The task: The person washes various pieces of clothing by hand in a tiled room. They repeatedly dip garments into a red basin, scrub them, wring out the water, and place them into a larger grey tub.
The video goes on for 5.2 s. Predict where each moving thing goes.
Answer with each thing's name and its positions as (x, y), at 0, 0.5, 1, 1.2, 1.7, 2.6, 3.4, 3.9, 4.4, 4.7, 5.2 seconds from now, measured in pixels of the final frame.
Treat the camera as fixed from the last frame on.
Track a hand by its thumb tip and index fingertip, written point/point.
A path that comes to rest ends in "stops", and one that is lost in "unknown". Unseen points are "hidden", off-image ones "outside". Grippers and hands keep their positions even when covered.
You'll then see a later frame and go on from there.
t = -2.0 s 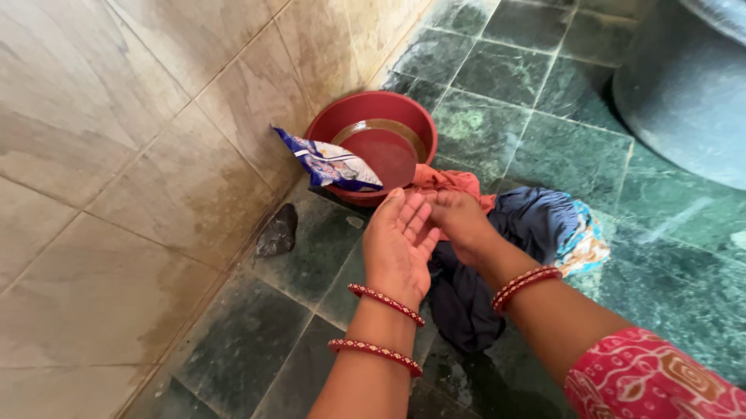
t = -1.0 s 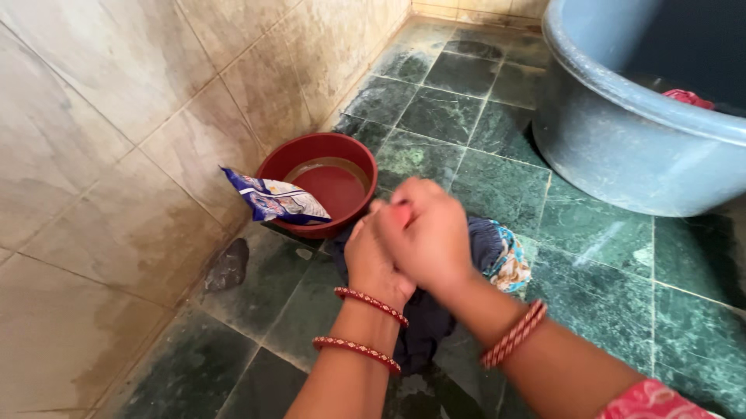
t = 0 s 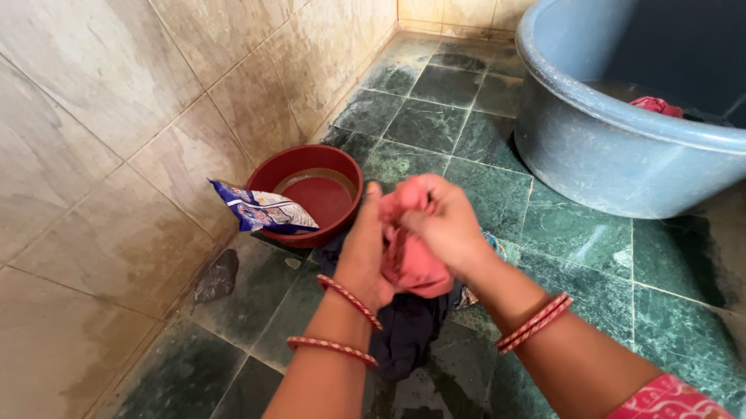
coral pink garment: (410, 242) (399, 248) (411, 247) (427, 246) (385, 227) (414, 232) (361, 230) (365, 209) (402, 232) (387, 239) (390, 248)
left hand: (381, 190)/(413, 194) (378, 208)/(379, 196) (376, 200)/(378, 189) (383, 186)/(401, 191) (371, 205)/(388, 203) (393, 210)/(389, 202) (361, 205)/(361, 203) (370, 198)/(362, 200) (362, 189)/(377, 171) (349, 207)/(371, 210) (369, 222)/(362, 213)
right hand: (398, 216)/(398, 203) (383, 197)/(395, 222) (402, 183)/(382, 201) (417, 189)/(412, 177) (363, 233)/(397, 244) (415, 176)/(393, 175) (370, 205)/(386, 217) (382, 198)/(386, 219) (394, 183)/(396, 156) (351, 245)/(366, 217) (394, 196)/(391, 189)

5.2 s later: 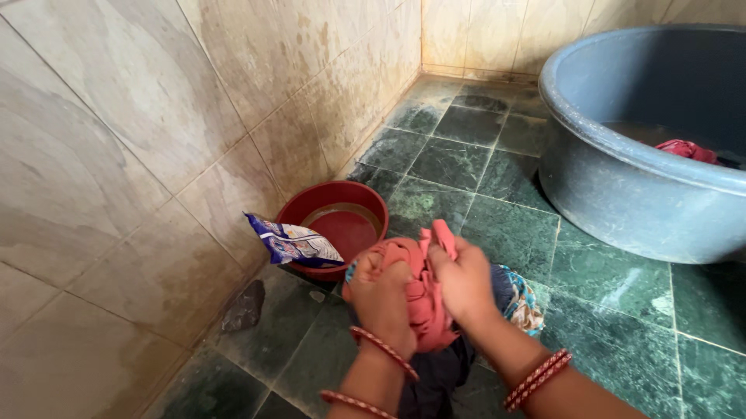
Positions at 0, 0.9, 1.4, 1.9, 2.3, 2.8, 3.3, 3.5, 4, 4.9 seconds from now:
coral pink garment: (420, 289) (416, 276) (426, 273) (426, 256) (422, 254) (426, 263) (426, 278) (423, 265) (447, 286) (424, 251)
left hand: (400, 263)/(393, 254) (382, 238)/(395, 224) (399, 242)/(400, 232) (380, 232)/(427, 233) (367, 217)/(399, 208) (402, 230)/(416, 222) (400, 239)/(389, 258) (390, 232)/(375, 255) (403, 223)/(417, 231) (390, 227)/(379, 234)
right hand: (424, 238)/(420, 231) (409, 270)/(428, 271) (423, 240)/(423, 224) (434, 238)/(435, 216) (425, 235)/(443, 190) (425, 231)/(431, 230) (440, 242)/(425, 241) (474, 261)/(416, 258) (449, 222)/(453, 214) (393, 249)/(414, 266)

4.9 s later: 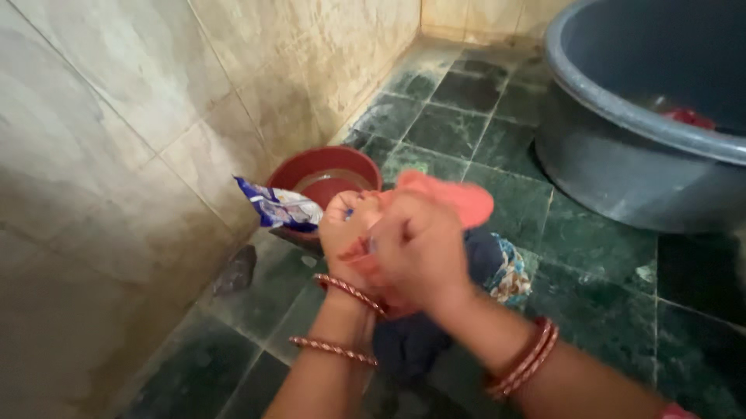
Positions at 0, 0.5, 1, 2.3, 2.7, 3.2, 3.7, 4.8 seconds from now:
coral pink garment: (414, 221) (440, 248) (416, 253) (389, 219) (409, 238) (404, 221) (426, 216) (464, 170)
left hand: (380, 197)/(368, 204) (419, 211)/(408, 221) (395, 198)/(407, 192) (371, 197)/(406, 185) (370, 192)/(378, 198) (341, 183)/(353, 170) (371, 212)/(404, 195) (394, 181)/(412, 183)
right hand: (381, 218)/(402, 236) (438, 189)/(433, 192) (409, 229)/(427, 235) (396, 220)/(408, 203) (424, 237)/(413, 228) (462, 208)/(445, 205) (470, 168)/(439, 173) (473, 176)/(463, 162)

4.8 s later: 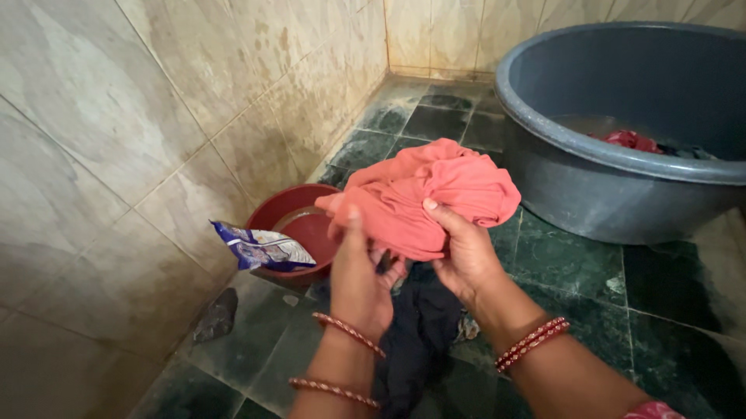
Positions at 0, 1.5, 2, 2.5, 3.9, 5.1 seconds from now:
coral pink garment: (422, 198) (348, 266) (343, 257) (391, 261) (401, 244) (438, 190)
left hand: (356, 213)/(374, 213) (331, 237)/(353, 236) (352, 242)/(343, 225) (365, 235)/(373, 213) (339, 219)/(356, 227) (353, 213)/(364, 207)
right hand: (431, 203)/(422, 190) (353, 288)/(361, 253) (367, 277)/(376, 258) (406, 220)/(382, 219) (399, 209)/(415, 204) (476, 169)/(450, 159)

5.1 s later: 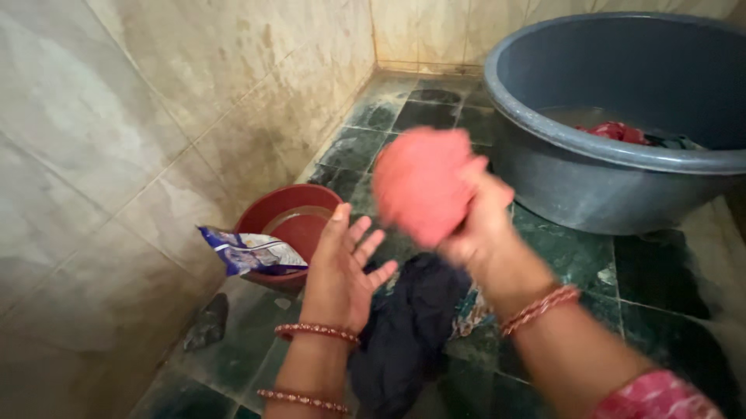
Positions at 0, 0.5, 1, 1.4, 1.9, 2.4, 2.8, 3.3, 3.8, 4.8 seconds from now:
coral pink garment: (424, 186) (608, 140) stops
navy blue garment: (408, 326) (408, 326) (408, 326) (408, 326) (408, 326) (393, 322) (368, 271) (320, 255) (362, 220) (397, 254)
left hand: (337, 213)/(351, 206) (391, 233)/(399, 226) (375, 247)/(386, 240) (362, 257)/(372, 256) (357, 264)/(367, 263) (343, 267)/(352, 270) (317, 256)/(333, 274) (299, 223)/(324, 204) (372, 197)/(383, 191) (389, 226)/(404, 230)
right hand: (461, 165)/(436, 155) (625, 60)/(610, 42) (420, 219)/(410, 205) (400, 363)/(389, 334) (411, 389)/(392, 383) (406, 352)/(405, 348) (389, 219)/(384, 207) (364, 214)/(345, 199) (365, 193)/(385, 181) (402, 218)/(395, 210)

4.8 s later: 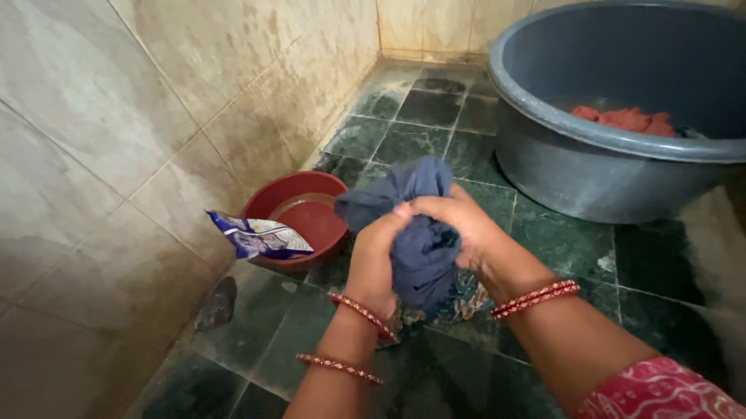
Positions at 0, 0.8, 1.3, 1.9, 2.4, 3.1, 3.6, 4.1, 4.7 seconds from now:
navy blue garment: (414, 233) (407, 246) (414, 252) (396, 226) (360, 235) (369, 239) (421, 206) (351, 277) (377, 247)
left hand: (402, 209)/(416, 214) (377, 218)/(363, 223) (400, 235)/(379, 235) (367, 201)/(370, 199) (366, 215)/(365, 210) (316, 197)/(329, 184) (363, 215)/(405, 227) (354, 232)/(376, 223) (365, 232)/(354, 223)
right hand: (414, 202)/(406, 195) (411, 201)/(419, 194) (418, 192)/(393, 209) (359, 268)/(379, 245) (372, 240)/(383, 253) (399, 247)/(388, 220) (436, 158)/(432, 123) (368, 282)/(362, 239) (395, 232)/(393, 216)

